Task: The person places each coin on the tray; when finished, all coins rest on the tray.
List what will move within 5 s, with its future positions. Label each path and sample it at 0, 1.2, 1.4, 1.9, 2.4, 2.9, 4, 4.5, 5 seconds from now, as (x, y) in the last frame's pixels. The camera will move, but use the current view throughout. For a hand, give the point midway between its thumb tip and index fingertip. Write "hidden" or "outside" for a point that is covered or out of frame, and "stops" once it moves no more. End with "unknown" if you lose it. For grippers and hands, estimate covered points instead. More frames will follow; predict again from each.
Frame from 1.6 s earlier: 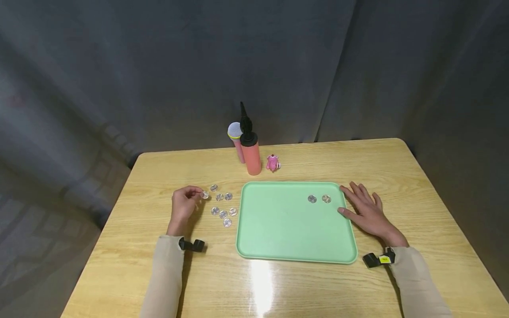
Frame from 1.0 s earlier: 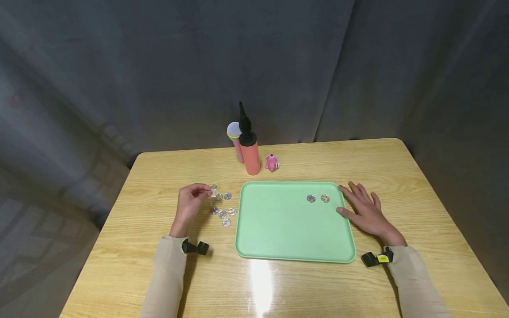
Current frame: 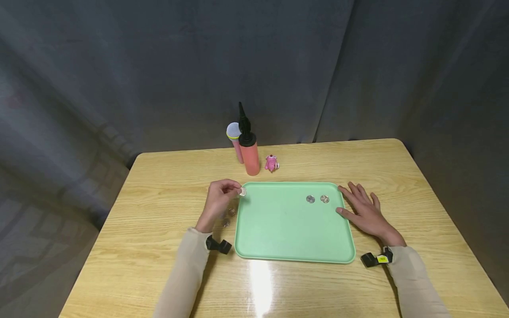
silver coin: (242, 192) (268, 192) (272, 191) (282, 193) (290, 196) (296, 197) stops
left hand: (242, 190) (268, 190) (273, 190) (284, 191) (292, 193) (298, 196) (304, 199) (305, 199) (302, 195)

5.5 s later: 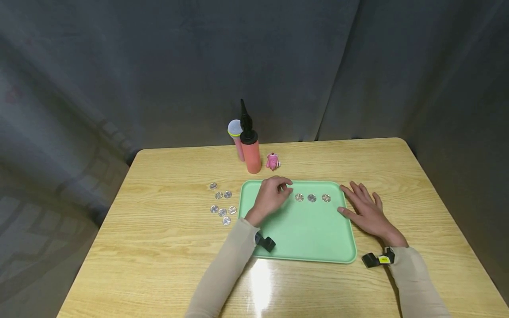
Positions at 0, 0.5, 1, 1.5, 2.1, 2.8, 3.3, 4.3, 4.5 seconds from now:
left hand: (296, 188) (279, 183) (255, 180) (233, 177) (214, 179) (215, 186) (215, 187) (211, 184) (211, 184)

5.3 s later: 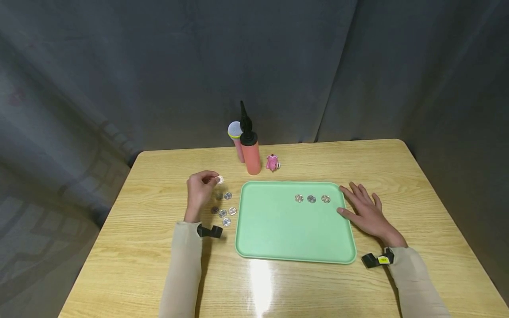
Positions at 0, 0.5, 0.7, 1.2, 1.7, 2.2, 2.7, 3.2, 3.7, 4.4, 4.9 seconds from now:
silver coin: (220, 179) (234, 182) (238, 183) (253, 185) (269, 188) (280, 193) (286, 197) stops
left hand: (219, 178) (235, 180) (239, 181) (255, 183) (271, 186) (282, 191) (290, 195) (291, 196) (293, 198) (288, 189) (275, 186)

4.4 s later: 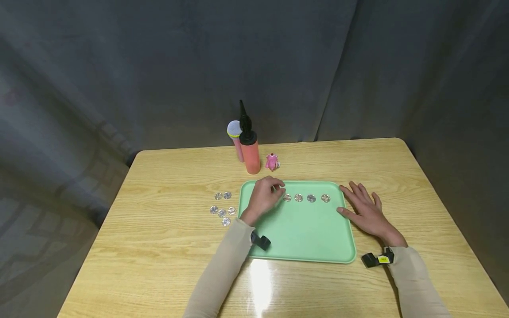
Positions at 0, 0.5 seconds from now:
left hand: (287, 189) (275, 186)

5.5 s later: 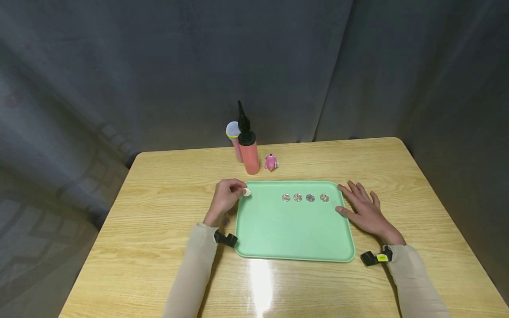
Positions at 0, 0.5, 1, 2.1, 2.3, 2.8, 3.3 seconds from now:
silver coin: (247, 192) (258, 192) (271, 194) (274, 197) stops
left hand: (247, 191) (260, 191) (273, 193) (279, 197) (278, 197) (276, 192) (265, 187)

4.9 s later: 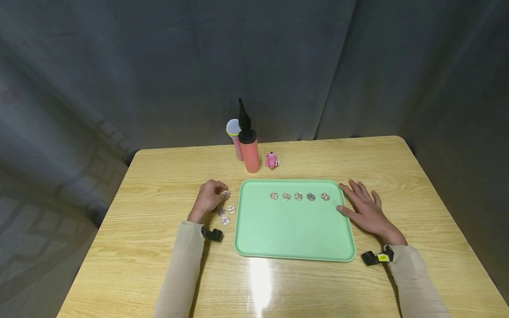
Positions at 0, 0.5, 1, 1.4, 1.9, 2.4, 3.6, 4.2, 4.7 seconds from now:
silver coin: (227, 194) (227, 194) (226, 194) (227, 194) (235, 193) (246, 192) (299, 201) (320, 206) (328, 211)
left hand: (230, 193) (230, 194) (229, 194) (228, 193) (236, 192) (247, 191) (302, 199) (324, 204) (333, 210)

